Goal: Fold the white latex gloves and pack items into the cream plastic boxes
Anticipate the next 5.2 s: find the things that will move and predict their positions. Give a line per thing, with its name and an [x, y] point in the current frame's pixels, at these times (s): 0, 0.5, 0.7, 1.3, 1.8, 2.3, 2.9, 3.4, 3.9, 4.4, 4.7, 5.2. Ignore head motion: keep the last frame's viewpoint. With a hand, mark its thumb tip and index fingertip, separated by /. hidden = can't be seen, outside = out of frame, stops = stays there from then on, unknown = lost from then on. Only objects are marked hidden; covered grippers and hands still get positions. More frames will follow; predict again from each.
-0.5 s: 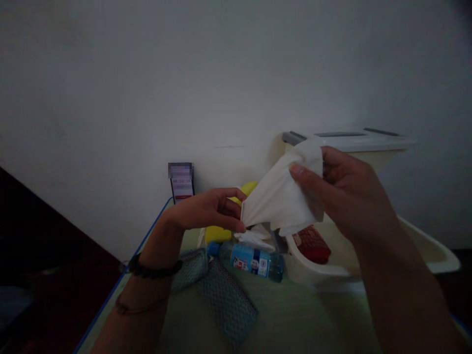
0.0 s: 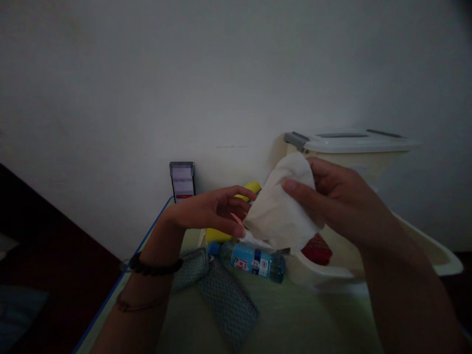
white latex glove: [282, 206] [282, 210] [282, 213] [284, 210] [283, 210] [277, 220] [279, 220] [274, 225] [266, 222] [267, 213] [266, 210] [265, 201]
left hand: [244, 236]/[257, 205] [250, 224]/[259, 199] [249, 228]/[254, 198] [245, 218]/[246, 209] [244, 214]/[244, 202] [258, 221]/[260, 193] [260, 205]/[255, 188] [260, 197]/[255, 197] [263, 186]/[254, 183] [253, 181]/[240, 180] [249, 175]/[233, 182] [242, 171]/[231, 171]
right hand: [283, 184]/[280, 183] [283, 194]/[269, 191] [283, 197]/[270, 194] [286, 195]/[277, 195] [285, 194]/[277, 195] [273, 201]/[269, 208] [271, 192]/[273, 205] [267, 201]/[269, 206] [264, 201]/[262, 211] [274, 204]/[272, 206] [274, 198]/[271, 202] [277, 190]/[275, 188]

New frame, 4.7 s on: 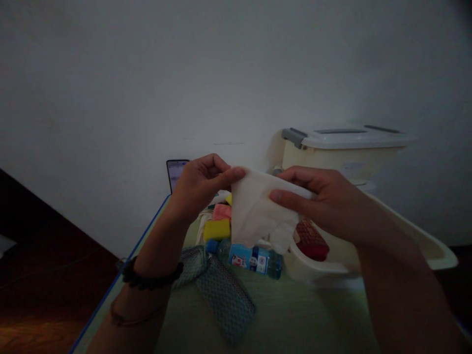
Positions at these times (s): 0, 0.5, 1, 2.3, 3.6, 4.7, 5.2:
white latex glove: [263, 206] [262, 197] [263, 194] [250, 215] [241, 202] [248, 223] [255, 219]
left hand: [246, 172]/[230, 179] [239, 167]/[227, 168] [241, 172]/[227, 151] [249, 212]/[247, 203] [239, 181]/[224, 178] [254, 204]/[251, 196] [256, 199]/[250, 198]
right hand: [271, 194]/[268, 199] [274, 187]/[272, 185] [280, 175]/[279, 178] [264, 192]/[261, 195] [268, 185]/[265, 186] [260, 199]/[255, 202] [264, 208]/[262, 211]

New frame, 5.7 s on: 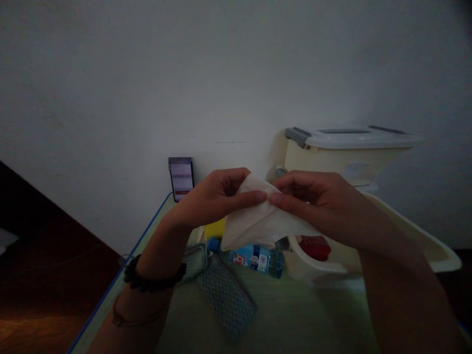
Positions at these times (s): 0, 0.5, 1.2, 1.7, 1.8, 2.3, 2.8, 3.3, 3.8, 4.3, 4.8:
white latex glove: [260, 216] [269, 203] [278, 185] [268, 184] [264, 181] [258, 187] [233, 195] [218, 239] [221, 240] [221, 263] [213, 273]
left hand: [266, 199]/[262, 200] [260, 222]/[264, 212] [233, 160]/[235, 146] [242, 197]/[243, 167] [241, 193]/[240, 165] [231, 188]/[235, 185] [211, 194]/[206, 197] [205, 225]/[204, 219] [207, 231]/[205, 227] [223, 256]/[225, 253] [225, 256]/[228, 256]
right hand: [269, 202]/[267, 206] [283, 179]/[281, 187] [301, 160]/[303, 157] [292, 174]/[290, 158] [287, 187]/[285, 154] [283, 187]/[276, 173] [258, 187]/[256, 185] [228, 232]/[228, 227] [237, 235]/[235, 234] [230, 249]/[228, 241] [227, 254]/[230, 240]

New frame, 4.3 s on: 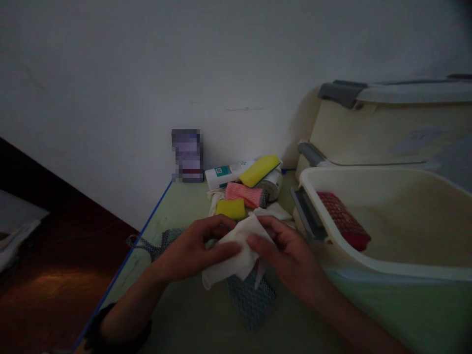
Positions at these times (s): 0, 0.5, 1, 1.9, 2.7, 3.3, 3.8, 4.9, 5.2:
white latex glove: [237, 251] [228, 260] [223, 251] [222, 248] [226, 256] [237, 258] [245, 250] [239, 253] [238, 217]
left hand: [240, 244]/[240, 238] [241, 242]/[244, 242] [238, 229]/[235, 220] [237, 227]/[236, 224] [243, 240]/[242, 242] [248, 241]/[252, 239] [253, 265]/[251, 268] [238, 246]/[247, 257] [230, 228]/[237, 231]
right hand: [248, 235]/[244, 226] [243, 241]/[245, 224] [249, 232]/[251, 227] [248, 245]/[246, 239] [246, 242]/[249, 230] [250, 234]/[248, 232] [255, 230]/[251, 231] [253, 243]/[240, 222] [250, 197]/[244, 196]

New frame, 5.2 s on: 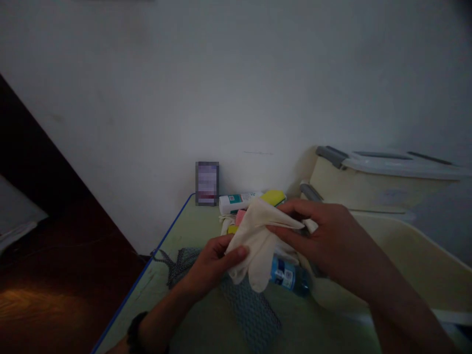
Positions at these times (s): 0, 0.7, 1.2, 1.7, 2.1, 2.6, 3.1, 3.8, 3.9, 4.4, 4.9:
white latex glove: [259, 242] [313, 224] [307, 233] [304, 233] [306, 227] [300, 234] [292, 233] [300, 227] [297, 223] [300, 226] [305, 226]
left hand: [251, 251]/[253, 255] [305, 216]/[298, 216] [306, 198]/[299, 202] [309, 192]/[301, 202] [312, 194]/[299, 207] [322, 198]/[309, 208] [315, 194]/[307, 208] [317, 209]/[307, 200] [313, 204]/[305, 199] [318, 204]/[309, 203] [318, 200]/[307, 200]
right hand: [272, 228]/[268, 226] [321, 222]/[318, 215] [324, 216]/[314, 214] [344, 219]/[331, 213] [352, 242]/[348, 242] [329, 244]/[336, 246] [318, 246]/[332, 242] [321, 226]/[319, 189] [321, 226]/[316, 200] [320, 227]/[319, 218] [325, 221]/[328, 222]

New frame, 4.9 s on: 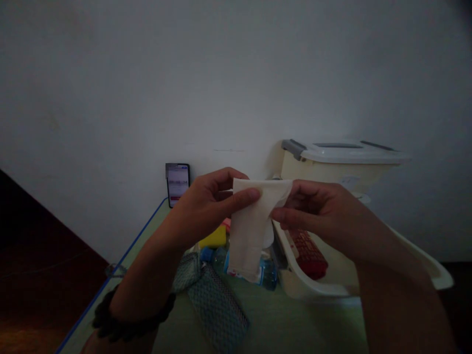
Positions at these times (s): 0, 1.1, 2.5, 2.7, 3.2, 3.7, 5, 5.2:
white latex glove: [251, 222] [252, 228] [255, 232] [256, 233] [255, 237] [261, 219] [258, 220] [257, 220]
left hand: [261, 194]/[254, 195] [260, 194]/[260, 189] [270, 204]/[260, 198] [272, 213]/[261, 199] [269, 214]/[260, 195] [274, 215]/[267, 192] [270, 202]/[270, 193] [268, 201]/[269, 194]
right hand: [269, 215]/[275, 216] [270, 211]/[277, 213] [269, 214]/[275, 204] [270, 207]/[279, 206] [273, 215]/[272, 202] [283, 184]/[287, 186] [276, 205]/[277, 188] [270, 213]/[270, 194]

